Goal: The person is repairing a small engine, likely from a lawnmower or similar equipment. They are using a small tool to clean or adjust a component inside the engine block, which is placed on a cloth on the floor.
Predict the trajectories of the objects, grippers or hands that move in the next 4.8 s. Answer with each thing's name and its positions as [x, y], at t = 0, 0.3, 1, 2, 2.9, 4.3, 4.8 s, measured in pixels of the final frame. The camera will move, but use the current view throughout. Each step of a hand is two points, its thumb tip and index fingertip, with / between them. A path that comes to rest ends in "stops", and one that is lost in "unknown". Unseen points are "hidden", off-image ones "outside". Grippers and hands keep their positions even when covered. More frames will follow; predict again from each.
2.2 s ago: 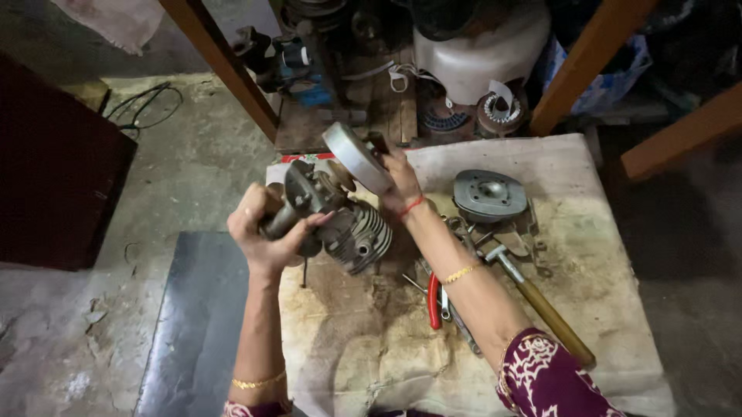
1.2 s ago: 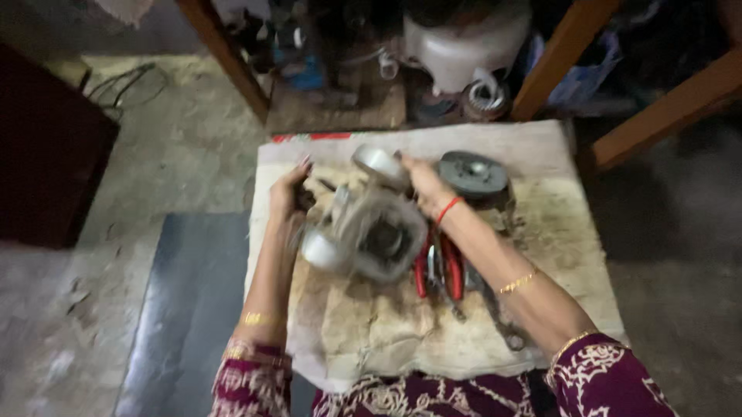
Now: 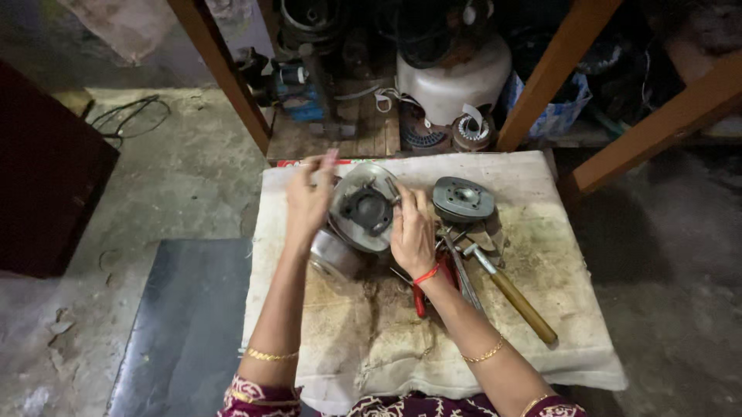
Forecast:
left hand: [331, 163]/[328, 166] [344, 172]/[352, 169] [340, 187]/[348, 170] [344, 188]/[351, 170] stops
right hand: [399, 207]/[396, 181] [418, 207]/[413, 191] [394, 252]/[392, 240] [406, 234]/[406, 230] [404, 231]/[403, 223] [406, 227]/[406, 226] [407, 242]/[405, 237]

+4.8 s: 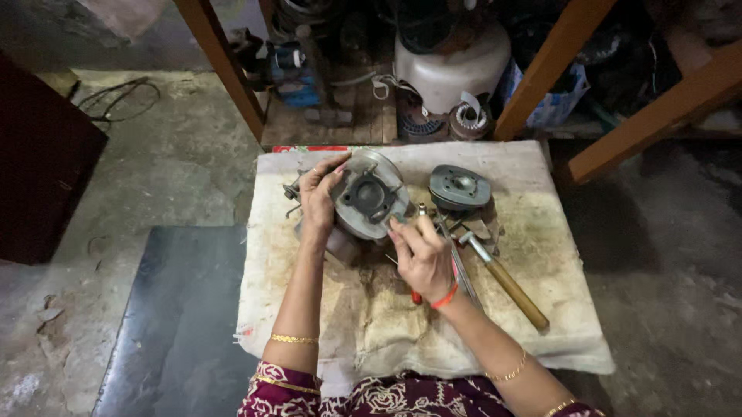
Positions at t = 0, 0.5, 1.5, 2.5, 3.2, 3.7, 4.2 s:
right hand: [398, 224]/[396, 220] [396, 225]/[393, 215] [403, 216]/[400, 207] [405, 216]/[402, 209] [393, 195]/[367, 182] [398, 209]/[371, 199] [392, 202]/[369, 194]

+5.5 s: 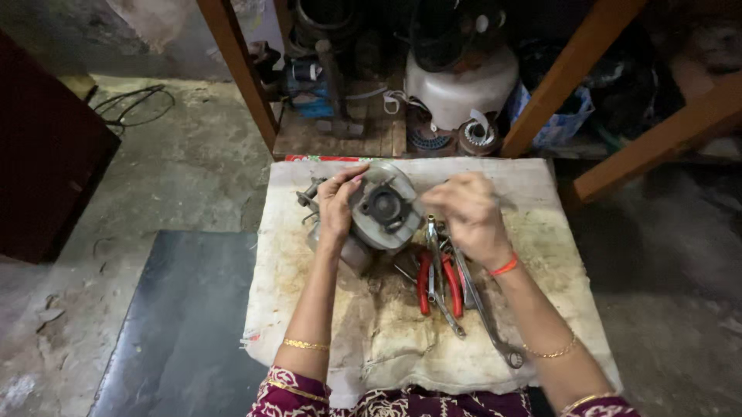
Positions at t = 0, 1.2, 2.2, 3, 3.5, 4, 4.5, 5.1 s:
left hand: [356, 182]/[365, 168] [361, 170]/[361, 168] [366, 167]/[367, 172] stops
right hand: [446, 203]/[427, 200] [404, 193]/[406, 187] [398, 181]/[414, 185] [396, 177]/[410, 181] [398, 184]/[415, 184] [404, 186]/[411, 171] [402, 183]/[408, 176] [407, 188]/[416, 188]

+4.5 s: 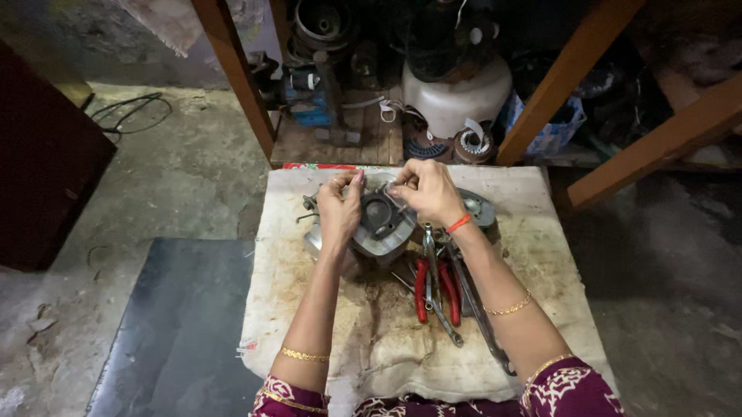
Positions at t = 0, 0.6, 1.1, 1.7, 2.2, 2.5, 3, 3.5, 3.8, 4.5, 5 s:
right hand: [396, 193]/[402, 186] [401, 198]/[410, 197] [400, 199]/[407, 197] [402, 199]/[409, 198] [400, 198]/[408, 199] [390, 190]/[398, 188] [396, 194]/[404, 194] [401, 199]/[407, 198] [401, 198]/[409, 199] [408, 205]/[413, 206] [410, 207]/[415, 208]

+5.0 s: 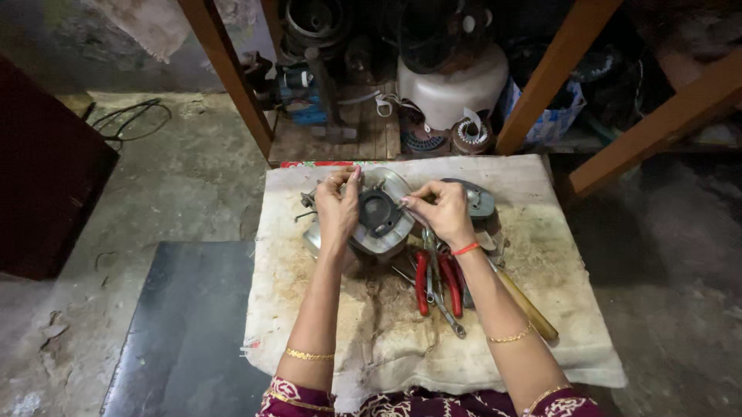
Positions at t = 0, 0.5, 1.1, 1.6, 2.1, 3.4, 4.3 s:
right hand: [405, 198]/[410, 199] [403, 197]/[408, 197] [403, 196]/[407, 197] [390, 180]/[395, 178] [386, 173]/[392, 172] [392, 182]/[398, 179] [398, 192]/[404, 189]

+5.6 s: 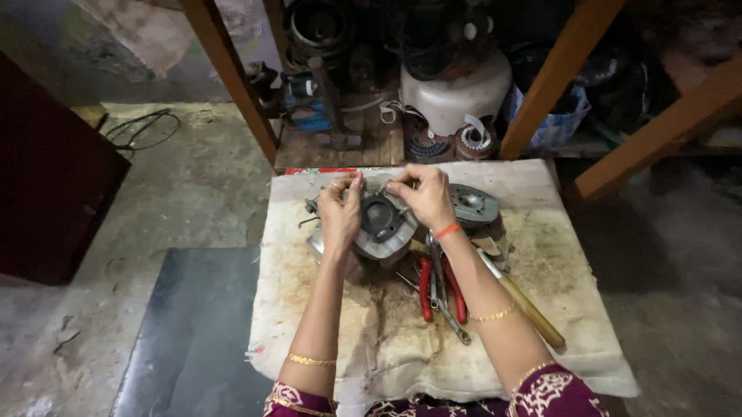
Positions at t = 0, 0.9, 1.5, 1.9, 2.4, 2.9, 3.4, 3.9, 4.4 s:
right hand: [390, 186]/[395, 183] [407, 205]/[411, 204] [405, 200]/[410, 200] [398, 191]/[402, 191] [411, 204]/[416, 204] [404, 234]/[405, 221] [403, 246]/[400, 233] [397, 249]/[394, 235] [402, 251]/[395, 237]

